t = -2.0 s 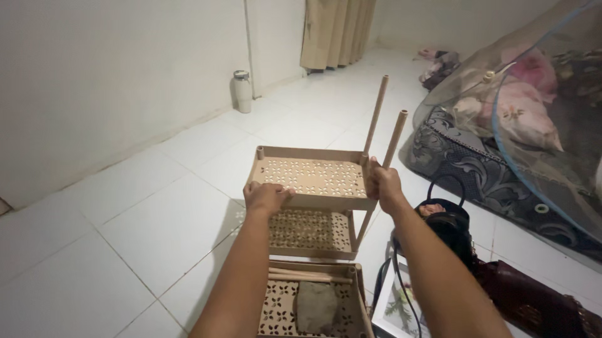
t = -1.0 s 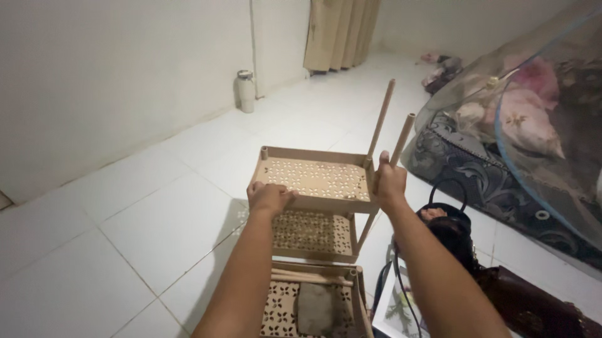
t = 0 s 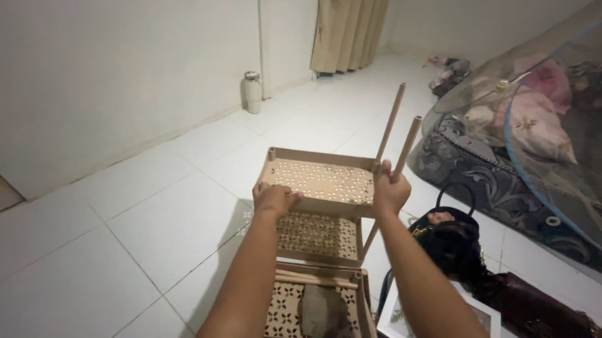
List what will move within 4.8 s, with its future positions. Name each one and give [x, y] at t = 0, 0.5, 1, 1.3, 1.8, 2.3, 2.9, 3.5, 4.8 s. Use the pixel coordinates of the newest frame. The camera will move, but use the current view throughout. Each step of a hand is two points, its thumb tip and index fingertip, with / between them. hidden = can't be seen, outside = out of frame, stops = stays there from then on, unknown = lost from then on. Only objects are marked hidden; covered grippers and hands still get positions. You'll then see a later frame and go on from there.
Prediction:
tan plastic rod: [403, 158] [405, 158] [400, 155] [403, 157] [404, 155] [402, 151] [412, 145] [325, 259] hidden
left hand: [301, 195]/[291, 197] [304, 194]/[291, 194] [303, 193]/[292, 196] [303, 194]/[292, 197] [303, 192]/[292, 194] [304, 192]/[292, 195] [301, 194]/[291, 197] [302, 195]/[291, 199] [344, 183]/[330, 172]
right hand: [384, 159]/[380, 177] [386, 170]/[398, 184] [368, 167]/[400, 171] [389, 160]/[384, 176] [384, 167]/[396, 180] [379, 171]/[396, 168] [394, 144]/[401, 164] [326, 262]/[329, 251] [374, 137]/[400, 132]

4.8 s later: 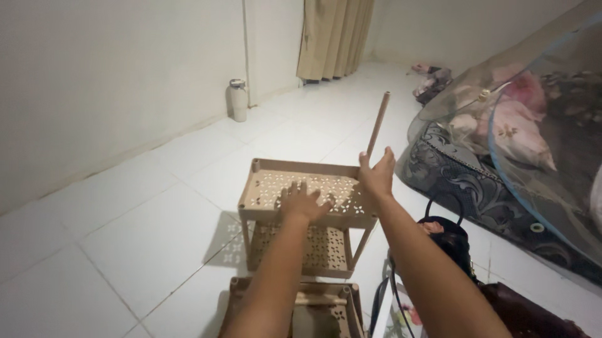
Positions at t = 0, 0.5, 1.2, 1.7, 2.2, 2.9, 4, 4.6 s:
right hand: [363, 153]/[390, 148] [370, 120]/[380, 120] [372, 113]/[375, 130] [358, 133]/[372, 138] [371, 131]/[366, 152] [369, 126]/[381, 131] [400, 102]/[379, 119] [378, 104]/[370, 123]

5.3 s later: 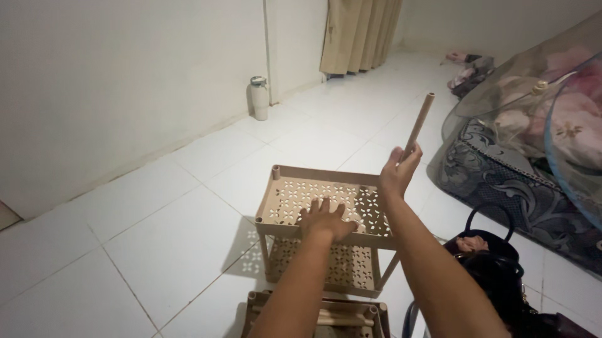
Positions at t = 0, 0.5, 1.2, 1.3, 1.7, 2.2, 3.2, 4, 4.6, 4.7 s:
tan plastic rod: [413, 137] [408, 134] [409, 134] [406, 135] [410, 131] [406, 132] stops
right hand: [399, 146]/[409, 142] [419, 132]/[405, 155] [395, 145]/[406, 148] [401, 145]/[404, 150] [427, 140]/[402, 153] [403, 144]/[398, 151] [410, 141]/[406, 149] [418, 129]/[403, 151] [400, 147]/[402, 151] [404, 148]/[399, 152]

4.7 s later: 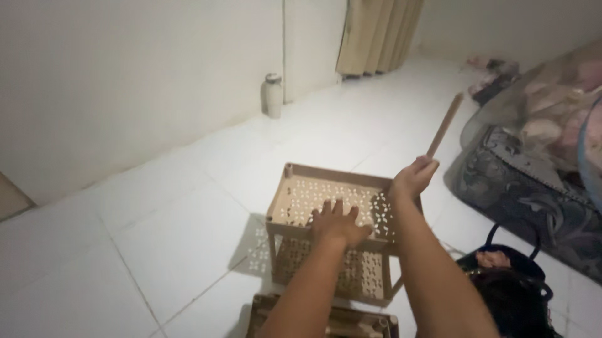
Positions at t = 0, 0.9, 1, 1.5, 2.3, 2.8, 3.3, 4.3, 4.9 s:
tan plastic rod: [438, 139] [443, 137] [469, 144] [385, 330] outside stops
grey cleaning cloth: outside outside outside outside outside outside outside [352, 207] [322, 196]
left hand: [372, 227]/[354, 205] [369, 223]/[354, 204] [363, 229]/[353, 206] [361, 208]/[347, 195] [369, 232]/[348, 207] [370, 231]/[349, 206] [305, 204]/[286, 171] [327, 222]/[328, 197] [314, 206]/[308, 183]
right hand: [426, 155]/[420, 159] [435, 152]/[431, 143] [443, 170]/[445, 157] [389, 335]/[391, 325] outside/[344, 331] outside outside/[375, 311] [341, 226]/[345, 208] [315, 219]/[310, 195]

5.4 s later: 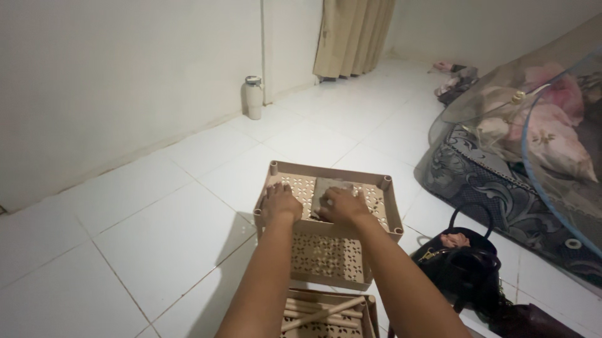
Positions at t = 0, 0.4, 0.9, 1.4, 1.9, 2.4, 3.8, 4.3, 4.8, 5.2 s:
grey cleaning cloth: [330, 196] [349, 197] [359, 198] [301, 192] [323, 195] [364, 204] [314, 194] [358, 201] [368, 203] [331, 199]
left hand: [292, 200]/[284, 181] [293, 201]/[283, 182] [295, 198]/[286, 172] [295, 192]/[284, 171] [291, 196]/[276, 180] [293, 198]/[275, 178] [297, 182]/[281, 175] [293, 193]/[278, 183] [297, 203]/[293, 185] [306, 195]/[296, 181]
right hand: [319, 211]/[326, 204] [338, 211]/[344, 202] [343, 208]/[356, 194] [288, 213]/[286, 197] [309, 207]/[317, 198] [349, 212]/[359, 208] [306, 209]/[311, 202] [345, 210]/[353, 211] [354, 211]/[364, 204] [312, 211]/[316, 191]

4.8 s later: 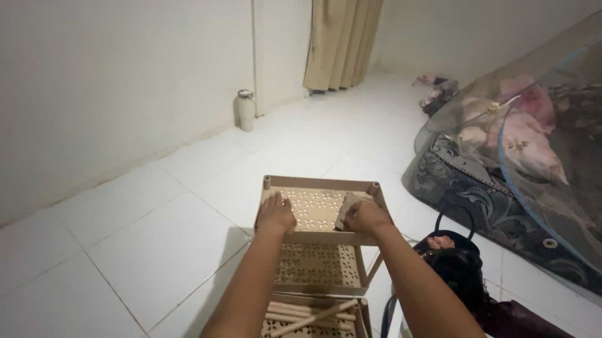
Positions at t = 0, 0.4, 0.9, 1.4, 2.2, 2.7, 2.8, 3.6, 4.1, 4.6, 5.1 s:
grey cleaning cloth: [352, 208] [319, 208] [299, 202] [348, 209] [302, 206] [296, 204] [302, 207] [345, 205] [334, 203] [322, 202] [349, 206]
left hand: [287, 213]/[283, 197] [296, 205]/[286, 192] [293, 197]/[284, 187] [291, 191]/[276, 186] [297, 191]/[274, 177] [289, 191]/[277, 194] [290, 195]/[277, 201] [305, 194]/[277, 203] [300, 191]/[274, 179] [300, 201]/[279, 200] [288, 213]/[283, 200]
right hand: [342, 219]/[351, 212] [302, 221]/[305, 201] [283, 221]/[283, 208] [345, 222]/[351, 212] [283, 219]/[287, 199] [278, 221]/[276, 208] [296, 226]/[301, 213] [322, 229]/[336, 209] [269, 216]/[268, 201] [306, 217]/[318, 194] [337, 218]/[350, 201]

